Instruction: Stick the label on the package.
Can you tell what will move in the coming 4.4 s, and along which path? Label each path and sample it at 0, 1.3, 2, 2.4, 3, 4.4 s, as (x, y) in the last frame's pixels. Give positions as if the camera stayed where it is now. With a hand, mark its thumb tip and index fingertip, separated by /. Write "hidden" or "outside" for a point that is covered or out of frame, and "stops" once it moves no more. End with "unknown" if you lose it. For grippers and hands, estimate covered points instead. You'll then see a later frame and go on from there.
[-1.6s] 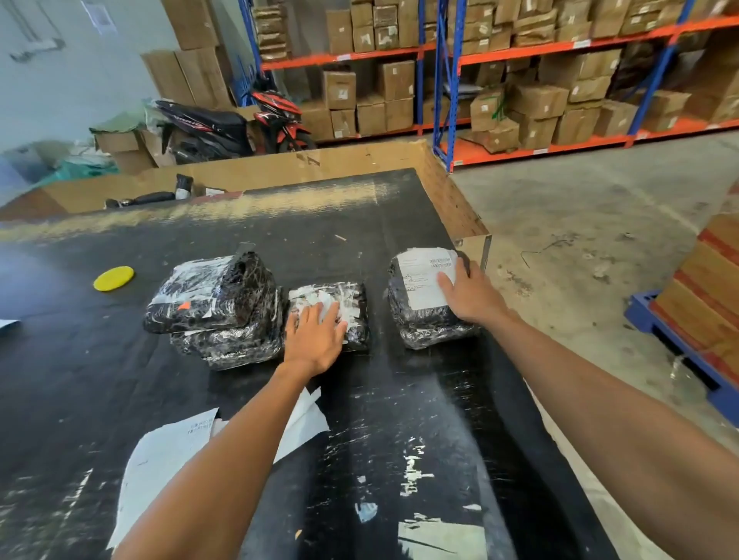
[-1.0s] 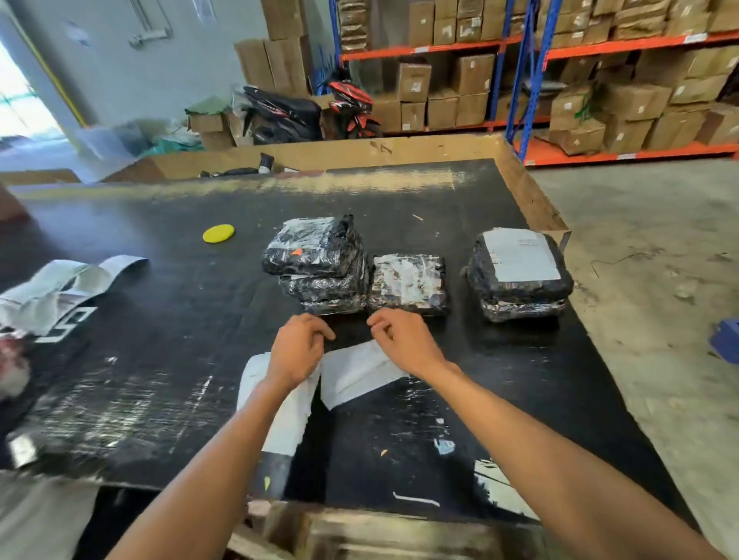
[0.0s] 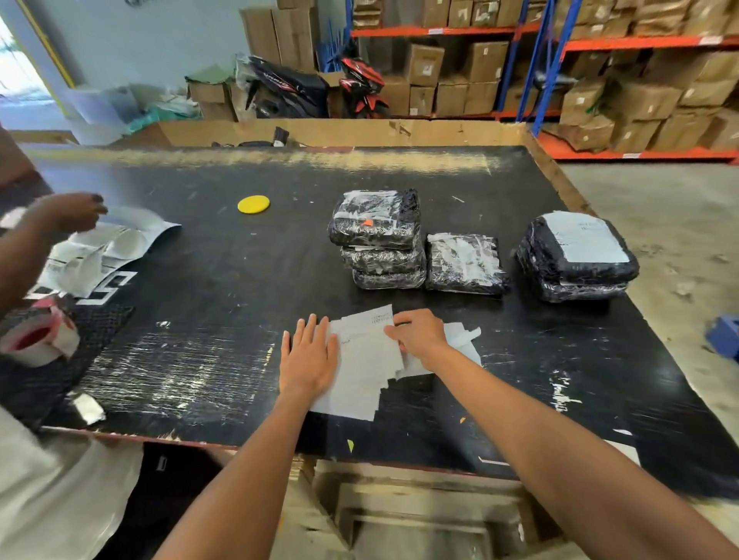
white shipping label: (368, 346) (469, 327) (464, 328) (465, 326) (502, 304) (459, 252)
left hand: (332, 333)/(323, 316) (468, 300)/(464, 298) (463, 304)/(458, 300) (464, 303)/(457, 298) (483, 269)/(481, 263) (410, 241)/(414, 241)
right hand: (388, 330)/(393, 337) (495, 292)/(487, 294) (486, 302)/(483, 305) (488, 299)/(484, 303) (491, 276)/(492, 279) (528, 293)/(524, 276)

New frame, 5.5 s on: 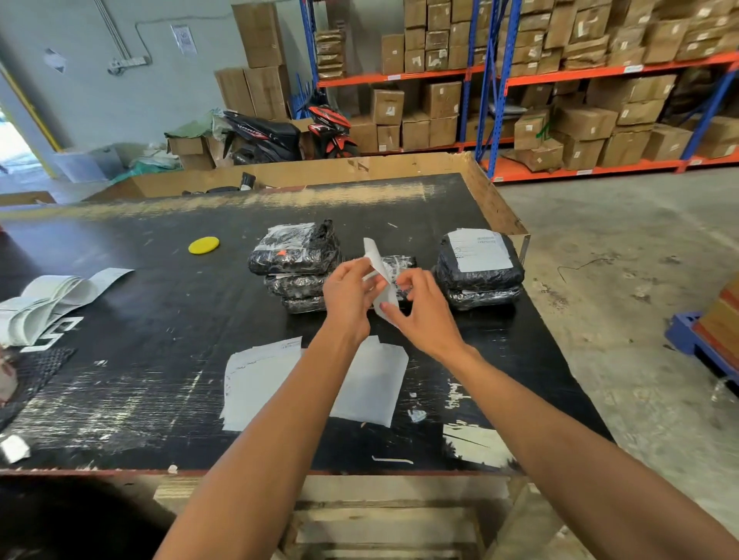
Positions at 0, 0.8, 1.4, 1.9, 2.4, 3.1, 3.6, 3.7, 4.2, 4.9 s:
flat black plastic-wrapped package: (400, 268) (400, 268) (400, 268) (400, 268) (400, 268) (382, 260) (411, 232) (433, 220) (479, 235) (482, 236)
white shipping label: (380, 277) (393, 267) (381, 264) (383, 268) (386, 276) (390, 274) (412, 240) (434, 226) (479, 233) (481, 228)
left hand: (371, 264)/(372, 266) (365, 270)/(371, 267) (360, 266)/(360, 265) (368, 282)/(364, 262) (368, 276)/(380, 257) (370, 259)/(369, 250) (374, 276)/(369, 267) (386, 289)/(380, 277) (392, 297)/(385, 281) (360, 323)/(368, 321)
right hand: (385, 302)/(397, 287) (415, 276)/(415, 268) (397, 280)/(400, 267) (395, 282)/(411, 261) (397, 272)/(390, 264) (389, 248)/(407, 259) (422, 212)/(443, 221) (443, 195)/(462, 214) (491, 218)/(498, 237) (429, 276)/(435, 259)

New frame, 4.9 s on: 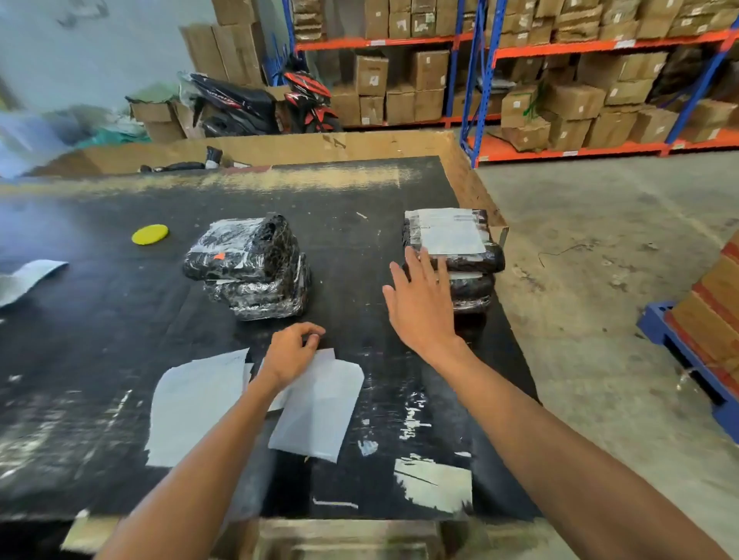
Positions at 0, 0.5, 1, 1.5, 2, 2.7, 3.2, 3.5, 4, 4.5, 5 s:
white shipping label: (194, 404) (220, 404) (247, 380) (298, 349) (310, 353) (307, 348) (305, 352) (303, 354) (317, 329) (327, 280) (321, 277)
left hand: (313, 336)/(323, 333) (178, 378)/(188, 361) (183, 383)/(182, 362) (228, 334)/(251, 346) (293, 333)/(294, 327) (297, 327)/(298, 322) (297, 334)/(298, 326) (296, 332)/(301, 318) (307, 293)/(305, 293) (287, 284)/(291, 283) (280, 281)/(283, 278)
right hand: (387, 287)/(397, 266) (235, 371)/(241, 376) (240, 365)/(249, 371) (293, 338)/(291, 336) (319, 352)/(323, 345) (326, 332)/(322, 334) (325, 328)/(319, 334) (318, 325)/(309, 330) (308, 299)/(299, 305) (318, 286)/(310, 289) (331, 287)/(331, 293)

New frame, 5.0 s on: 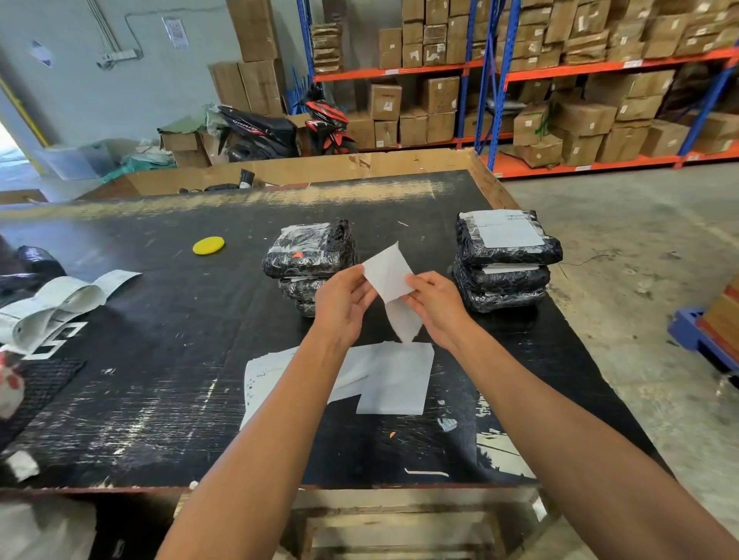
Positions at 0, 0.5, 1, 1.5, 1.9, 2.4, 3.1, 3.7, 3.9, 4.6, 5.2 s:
black wrapped package with orange sticker: (308, 248) (308, 248) (308, 248) (308, 248) (308, 248) (308, 248) (308, 248) (308, 248) (308, 248) (311, 252) (324, 248)
white shipping label: (388, 272) (352, 279) (356, 280) (389, 287) (394, 289) (308, 235) (296, 226) (300, 233) (303, 236) (306, 243) (321, 243)
translucent label backing sheet: (404, 316) (435, 305) (381, 371) (386, 378) stops
left hand: (366, 271)/(369, 268) (314, 271)/(316, 269) (323, 264)/(325, 263) (365, 268)/(370, 269) (353, 286)/(360, 282) (280, 233)/(281, 227) (281, 227)/(284, 221) (293, 235)/(287, 218) (295, 231)/(307, 224) (290, 232)/(293, 222) (299, 221)/(303, 206)
right hand: (406, 278)/(407, 283) (468, 325)/(468, 327) (408, 347)/(404, 343) (405, 288)/(403, 287) (403, 277)/(406, 277) (330, 242)/(333, 231) (323, 242)/(324, 224) (322, 236)/(318, 236) (326, 232)/(320, 232) (337, 228)/(360, 228) (351, 219)/(355, 235)

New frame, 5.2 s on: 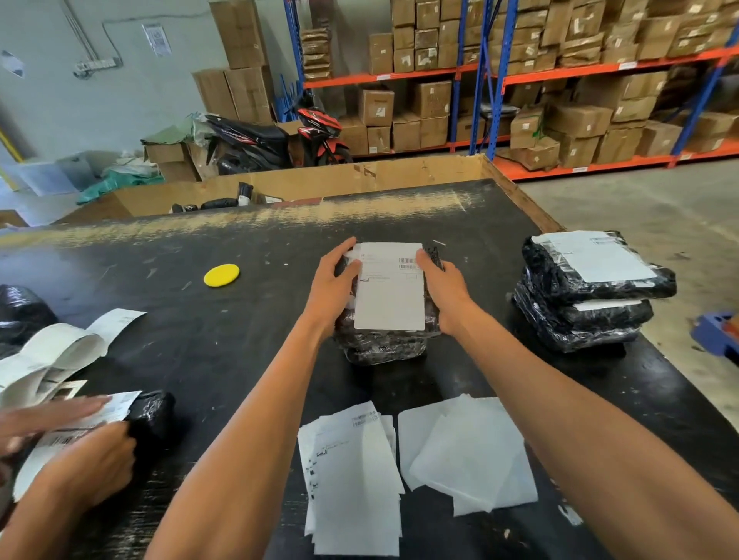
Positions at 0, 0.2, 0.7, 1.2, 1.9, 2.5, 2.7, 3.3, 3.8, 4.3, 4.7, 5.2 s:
black wrapped package with orange sticker: (389, 291) (447, 303) (621, 411) (620, 391) (634, 388) stops
white shipping label: (389, 286) (451, 299) (630, 406) (630, 390) (645, 388) stops
white shipping label: (353, 479) (353, 479) (353, 479) (353, 479) (369, 480) (397, 428) (418, 398) (465, 380) (464, 372) (459, 377) (461, 384) (459, 384)
left hand: (353, 257)/(354, 238) (374, 277)/(379, 278) (413, 318)/(401, 308) (421, 361)/(410, 321) (344, 438)/(337, 418) (340, 438)/(327, 414) (340, 435)/(328, 409) (451, 368)/(449, 357) (457, 354)/(451, 342) (452, 353)/(448, 343) (462, 359)/(457, 350) (457, 340)/(457, 350)
right hand: (415, 252)/(415, 268) (469, 269)/(459, 289) (633, 348)/(619, 371) (609, 360)/(620, 340) (380, 441)/(405, 453) (409, 403)/(422, 405) (438, 380)/(432, 371) (489, 352)/(484, 350) (499, 353)/(490, 357) (489, 361)/(485, 368) (484, 354)/(480, 354) (488, 370)/(479, 377)

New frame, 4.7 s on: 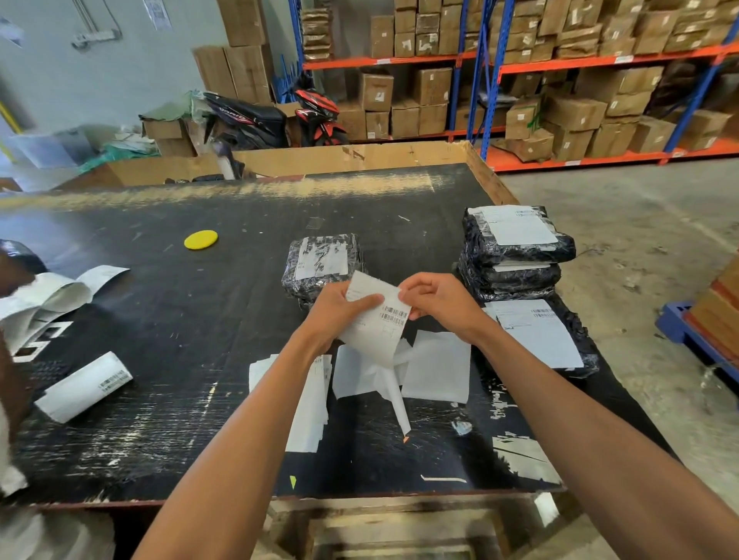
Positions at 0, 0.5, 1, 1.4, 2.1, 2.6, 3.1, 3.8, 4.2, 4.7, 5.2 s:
white shipping label: (375, 318) (378, 317) (379, 316) (380, 317) (397, 291) (417, 259) (415, 276) (360, 270) (345, 264) (401, 276) (425, 258)
translucent label backing sheet: hidden hidden hidden hidden hidden hidden hidden (443, 278) (415, 302) (386, 404) (386, 404)
left hand: (381, 300)/(379, 294) (381, 286)/(380, 294) (385, 290)/(383, 297) (386, 290)/(385, 297) (410, 268)/(399, 273) (380, 258)/(383, 261) (388, 262)/(388, 268) (317, 270)/(320, 269) (306, 272)/(305, 277) (353, 276)/(357, 275) (362, 257)/(372, 256)
right hand: (401, 297)/(397, 297) (403, 310)/(396, 317) (404, 316)/(400, 321) (404, 316)/(400, 321) (406, 283)/(396, 284) (414, 278)/(410, 281) (397, 260)/(401, 267) (471, 278)/(470, 284) (448, 311)/(440, 310) (405, 294)/(408, 278) (403, 266)/(403, 263)

